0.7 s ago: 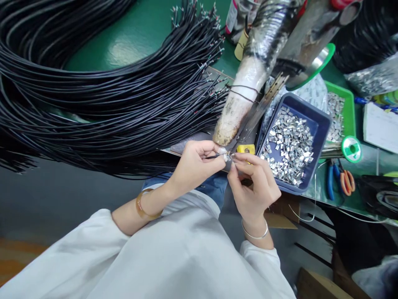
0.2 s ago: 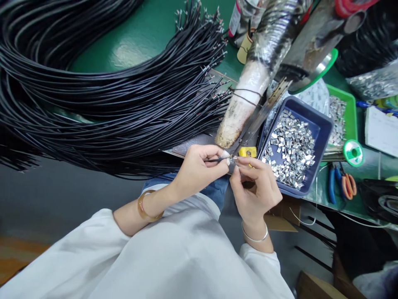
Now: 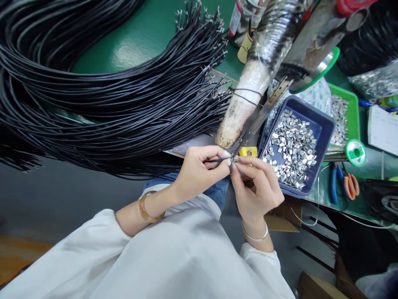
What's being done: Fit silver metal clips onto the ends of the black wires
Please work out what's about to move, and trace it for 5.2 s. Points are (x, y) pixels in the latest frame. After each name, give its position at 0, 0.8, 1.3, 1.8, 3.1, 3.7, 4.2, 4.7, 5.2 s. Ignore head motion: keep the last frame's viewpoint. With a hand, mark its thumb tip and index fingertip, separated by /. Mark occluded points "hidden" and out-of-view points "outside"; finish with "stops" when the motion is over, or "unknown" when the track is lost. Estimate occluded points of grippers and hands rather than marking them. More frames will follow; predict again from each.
black wire: (213, 161) (209, 159) (209, 157) (213, 169) (210, 161) (209, 162) (207, 184) hidden hidden
black wire: hidden hidden hidden hidden hidden hidden hidden (194, 102) (202, 192)
silver metal clip: (234, 159) (234, 157) (233, 158) (229, 168) (234, 159) (233, 160) (226, 189) hidden hidden
thin silver solder wire: (308, 224) (307, 224) (308, 221) (306, 226) (307, 221) (308, 228) (313, 225) (318, 222) (311, 230)
left hand: (229, 164)/(228, 168) (228, 161)/(232, 162) (225, 161)/(229, 164) (223, 170)/(224, 177) (229, 164)/(232, 163) (229, 164)/(232, 165) (216, 187)/(220, 184) (193, 110)/(191, 112) (218, 212)/(218, 205)

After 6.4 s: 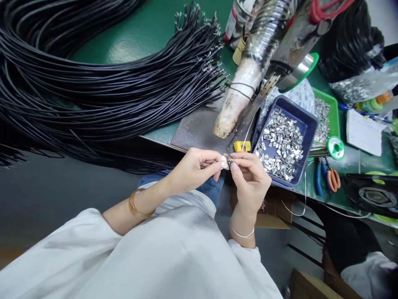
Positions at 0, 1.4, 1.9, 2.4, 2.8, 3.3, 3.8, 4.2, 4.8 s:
black wire: (211, 164) (209, 151) (209, 149) (209, 150) (208, 150) (206, 151) (209, 158) (206, 159) (215, 164)
silver metal clip: (229, 159) (227, 152) (231, 147) (231, 148) (229, 148) (228, 147) (231, 156) (221, 159) (227, 161)
thin silver solder wire: (298, 215) (292, 206) (292, 202) (291, 202) (291, 203) (293, 202) (290, 206) (288, 208) (287, 209)
left hand: (229, 164)/(219, 178) (224, 155)/(224, 160) (226, 150)/(228, 153) (226, 152)/(230, 155) (224, 152)/(228, 155) (223, 152)/(226, 155) (223, 158)/(218, 170) (223, 160)/(214, 175) (218, 164)/(226, 164)
right hand: (232, 163)/(229, 162) (228, 161)/(230, 163) (230, 156)/(231, 156) (229, 155)/(230, 155) (229, 156)/(230, 156) (228, 157)/(230, 158) (237, 159)/(239, 159) (221, 163)/(222, 162) (228, 163)/(227, 166)

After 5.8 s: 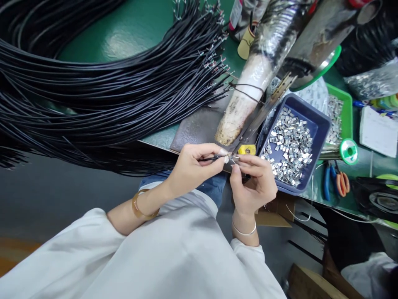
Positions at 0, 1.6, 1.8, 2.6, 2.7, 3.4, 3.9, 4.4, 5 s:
black wire: (208, 159) (212, 173) hidden hidden hidden hidden hidden hidden hidden
black wire: hidden hidden hidden (166, 128) (165, 124) (211, 162) (213, 165) (211, 168) (209, 175)
silver metal clip: (234, 158) (234, 176) hidden hidden hidden hidden hidden hidden hidden
silver metal clip: hidden hidden hidden hidden hidden (248, 164) (232, 163) (233, 167) (226, 174)
thin silver solder wire: (303, 219) hidden (314, 190) (307, 227) (305, 227) (309, 237) (310, 228) (308, 227) (304, 229)
left hand: (228, 159)/(230, 161) (226, 177)/(231, 180) (221, 191)/(225, 189) (172, 134)/(175, 135) (168, 128)/(169, 128) (228, 169)/(225, 166) (230, 169)/(225, 173) (230, 171)/(223, 181) (232, 177)/(216, 190)

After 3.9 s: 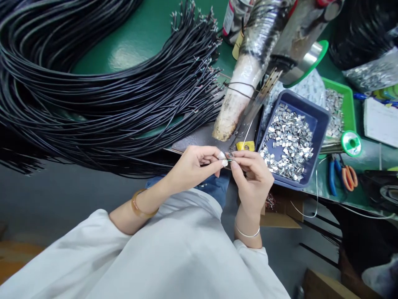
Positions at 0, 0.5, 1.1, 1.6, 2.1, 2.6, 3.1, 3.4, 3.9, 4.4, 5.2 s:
black wire: (211, 161) (210, 165) (208, 171) (211, 159) (210, 156) (211, 153) stops
silver metal clip: (230, 159) (231, 162) (224, 169) (231, 159) (230, 155) (232, 149) (233, 150) (231, 152) (230, 152) stops
thin silver solder wire: (308, 216) (306, 215) (302, 217) (302, 215) (303, 212) (302, 210) (302, 208) (301, 209) (300, 209) (300, 206) (299, 210)
left hand: (229, 164)/(224, 168) (228, 166)/(222, 176) (229, 170)/(215, 185) (228, 163)/(226, 165) (227, 157)/(225, 163) (227, 154)/(227, 157) (227, 156)/(228, 158) (225, 157)/(228, 160) (224, 154)/(225, 163) (227, 152)/(228, 160) (223, 151)/(225, 160)
right hand: (233, 162)/(231, 160) (234, 167)/(232, 165) (226, 171)/(225, 171) (235, 170)/(236, 170) (231, 166)/(232, 168) (232, 161)/(233, 160) (233, 159)/(233, 159) (232, 162)/(233, 163) (233, 161)/(233, 163) (230, 158)/(230, 159) (231, 161)/(232, 161)

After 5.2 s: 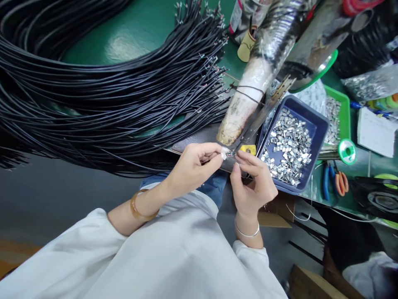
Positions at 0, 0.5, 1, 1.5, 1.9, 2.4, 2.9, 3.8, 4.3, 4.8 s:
black wire: (211, 156) (210, 161) (214, 161) (210, 161) (211, 160) (210, 161) (210, 163) (210, 164) (223, 173) (211, 161)
silver metal clip: (233, 154) (233, 155) (237, 156) (231, 155) (234, 154) (233, 156) (234, 156) (235, 156) (237, 167) (236, 159)
left hand: (227, 156)/(228, 165) (224, 158)/(224, 167) (228, 160)/(231, 166) (225, 161)/(226, 169) (228, 160)/(231, 169) (226, 161)/(233, 165) (225, 161)/(231, 167) (223, 164)/(226, 170) (225, 173)/(234, 171) (229, 161)/(232, 164)
right hand: (234, 165)/(236, 166) (235, 168)/(237, 170) (239, 167)/(241, 170) (252, 174)/(267, 168) (234, 168)/(238, 170) (234, 169)/(238, 171) (234, 170)/(238, 173) (249, 173)/(253, 172) (264, 173)/(266, 170) (235, 167)/(238, 169)

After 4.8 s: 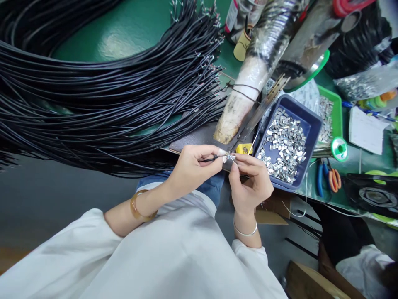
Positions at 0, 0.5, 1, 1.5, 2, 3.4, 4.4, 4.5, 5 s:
black wire: hidden hidden hidden (178, 108) (202, 201) (211, 173) stops
silver metal clip: hidden hidden hidden hidden (288, 152) (228, 169) (229, 168) (228, 167) (225, 168)
thin silver solder wire: (298, 215) (299, 212) (285, 172) (298, 220) (300, 225) (302, 228) (298, 222) stops
left hand: (226, 160)/(229, 163) (225, 159)/(229, 161) (223, 190)/(222, 192) (180, 111)/(183, 108) (212, 218)/(215, 208) (224, 173)/(223, 179) (233, 177)/(224, 178) (234, 176)/(225, 177) (233, 177)/(219, 181)
right hand: (232, 165)/(234, 167) (231, 165)/(234, 169) (299, 201)/(291, 207) (272, 146)/(274, 150) (289, 154)/(291, 156) (229, 171)/(228, 174) (234, 168)/(233, 164) (229, 171)/(228, 166) (229, 173)/(226, 169)

